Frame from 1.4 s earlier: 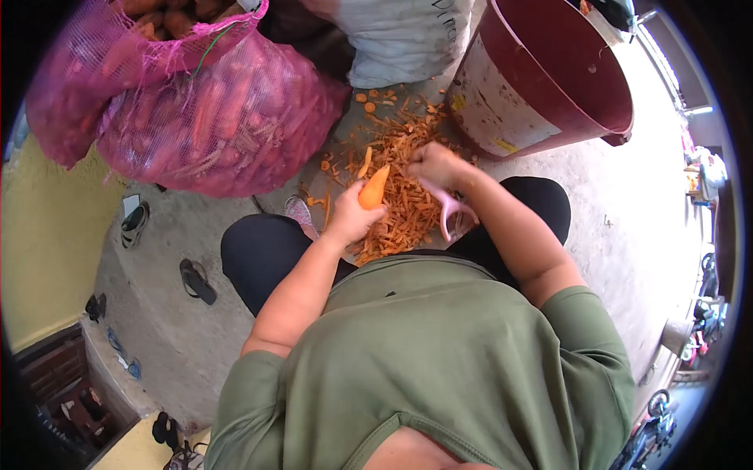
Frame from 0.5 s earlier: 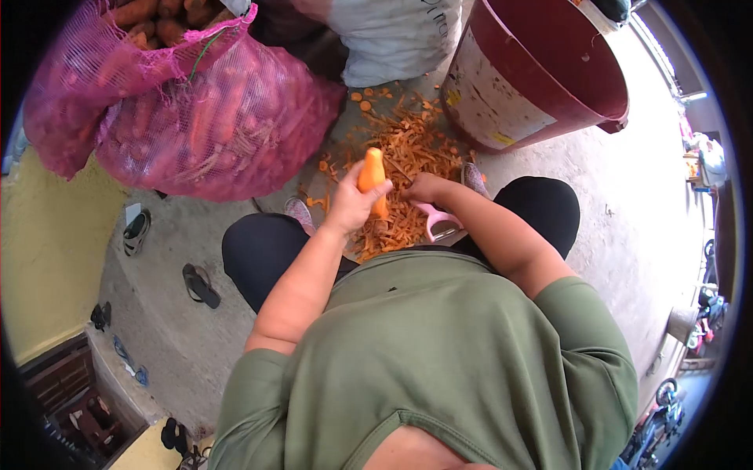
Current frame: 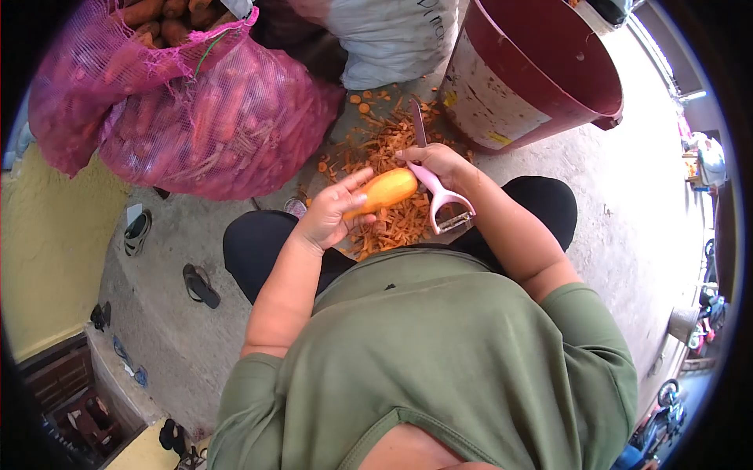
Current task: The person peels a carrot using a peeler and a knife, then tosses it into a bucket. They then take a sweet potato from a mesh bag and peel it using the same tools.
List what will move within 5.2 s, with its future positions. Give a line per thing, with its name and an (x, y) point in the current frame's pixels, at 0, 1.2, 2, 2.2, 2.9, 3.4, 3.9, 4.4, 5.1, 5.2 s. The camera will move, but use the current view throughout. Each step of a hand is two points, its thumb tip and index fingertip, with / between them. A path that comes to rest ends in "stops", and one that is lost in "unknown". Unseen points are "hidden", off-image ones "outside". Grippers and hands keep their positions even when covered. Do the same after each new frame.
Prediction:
peeled carrot: (382, 192) (368, 181) (370, 191) (369, 183) (369, 186) (373, 189) (363, 189) (366, 192) (342, 184) (343, 183)
pink peeler: (442, 197) (437, 217) (446, 209) (428, 212) (447, 216) (444, 208) hidden hidden (392, 213) (393, 212)
black-handled knife: (419, 129) (378, 174) (422, 157) (419, 154) (386, 186) (377, 186) (369, 187) (388, 177) (372, 164) (379, 162)
left hand: (363, 190)/(377, 177) (380, 197)/(373, 179) (384, 192)/(377, 178) (383, 190)/(374, 174) (381, 199)/(379, 195) (389, 203)/(372, 184) (370, 205)/(364, 194) (375, 205)/(365, 190) (358, 186)/(351, 175) (357, 192)/(350, 178)
right hand: (398, 153)/(400, 162) (393, 188)/(408, 186) (413, 189)/(418, 185) (399, 181)/(403, 185) (404, 202)/(413, 195) (409, 198)/(416, 192) (387, 204)/(392, 195) (398, 193)/(405, 184) (365, 183)/(365, 192) (366, 179)/(367, 190)

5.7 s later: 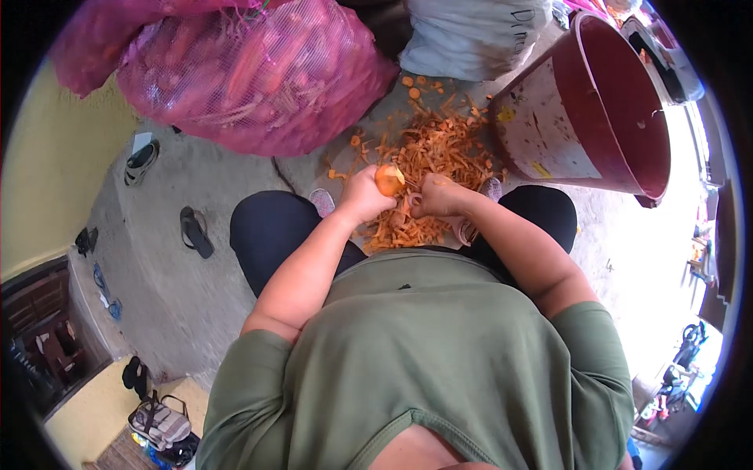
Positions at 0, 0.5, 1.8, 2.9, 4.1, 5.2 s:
peeled carrot: (389, 181) (395, 192) (356, 208) (389, 216) (463, 235) (478, 242)
black-handled knife: (407, 192) (403, 186) hidden hidden (457, 164) (453, 209)
yellow stool: hidden hidden (426, 261) (444, 266) hidden (493, 238)
left hand: (395, 201)/(385, 180) (397, 212)/(387, 191) (378, 212)/(364, 192) (399, 206)/(389, 197) (472, 218)/(455, 211) (478, 227)/(473, 224)
right hand: (416, 212)/(428, 203) (409, 210)/(417, 201) (410, 242)/(422, 235) (457, 261)/(459, 257) (455, 188)/(464, 184) (477, 219)/(475, 208)

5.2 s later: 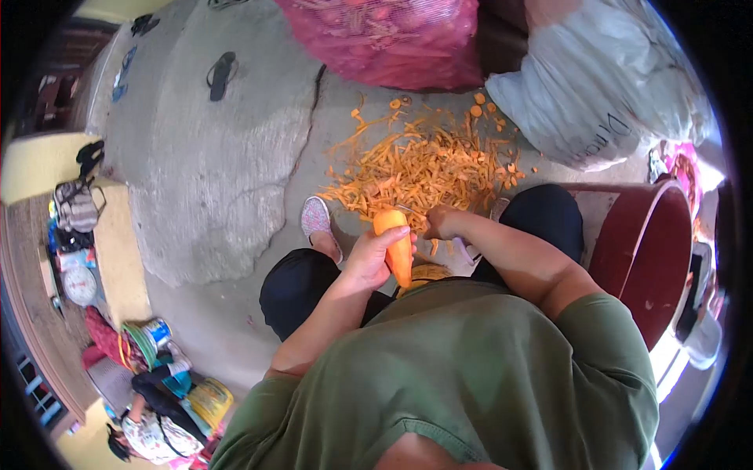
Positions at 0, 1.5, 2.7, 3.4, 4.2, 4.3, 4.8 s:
peeled carrot: (395, 243) (434, 206) (443, 193) (666, 238) hidden hidden hidden
pink peeler: (464, 249) (504, 250) (503, 248) (496, 237) (489, 225) (486, 221) (498, 245)
black-handled knife: (412, 211) (509, 195) (456, 182) (477, 205) (497, 227) (478, 177) (426, 198)
left hand: (404, 229)/(406, 226) (438, 179)/(436, 177) (465, 203)/(458, 179) (667, 240)/(664, 202) (326, 293)/(330, 297) (333, 295)/(337, 300) (324, 283)/(328, 287)
right hand: (424, 237)/(432, 229) (485, 211)/(493, 214) (466, 214)/(467, 202) (458, 210)/(459, 197) (458, 191)/(469, 199) (458, 185)/(466, 191) (438, 230)/(434, 212)

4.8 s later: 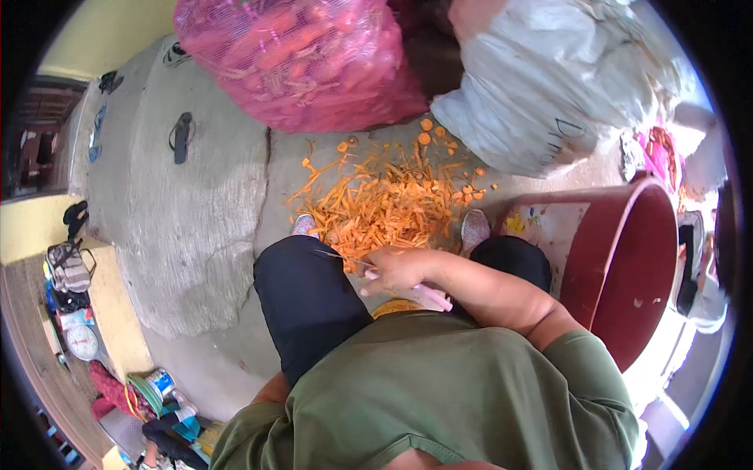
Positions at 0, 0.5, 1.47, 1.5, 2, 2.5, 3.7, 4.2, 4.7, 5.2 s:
pink peeler: (431, 295) (446, 305) (428, 259) (427, 258) (425, 255) (429, 254) (459, 284) (545, 369) hidden hidden
black-handled knife: (352, 261) (440, 244) (447, 198) (445, 198) (440, 194) (442, 185) (494, 206) (596, 290) (567, 313) (581, 269)
left hand: (295, 332)/(300, 335) (261, 300)/(267, 299) outside outside unknown
right hand: (364, 291)/(364, 271) (420, 264)/(428, 269) (426, 205)/(427, 215) (424, 205)/(425, 215) (420, 203)/(422, 212) (424, 197)/(430, 205) (468, 216)/(467, 223) (585, 319)/(592, 322) (571, 338)/(573, 340) (586, 295)/(591, 294)

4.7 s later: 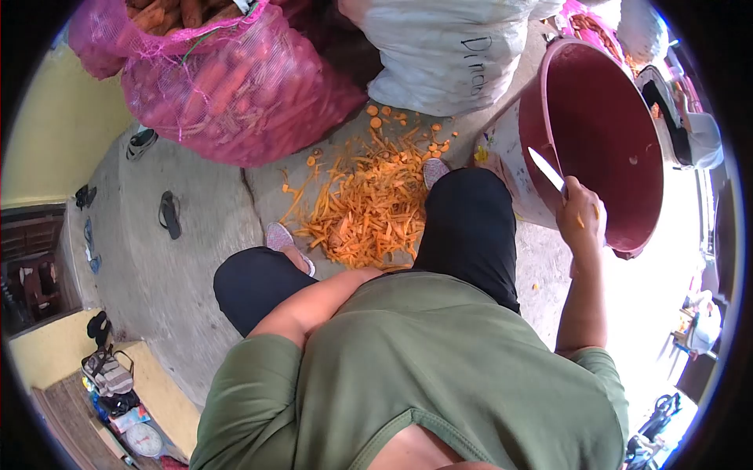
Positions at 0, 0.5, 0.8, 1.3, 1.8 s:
black-handled knife: (551, 174) (537, 130) (534, 130) (413, 115) (429, 118)
dark red bucket: (574, 147) (565, 141) (558, 131) stops
right hand: (569, 195)/(572, 195) (555, 148)/(559, 145) (556, 156)/(560, 151) (390, 136)/(395, 139) (405, 125)/(416, 135)

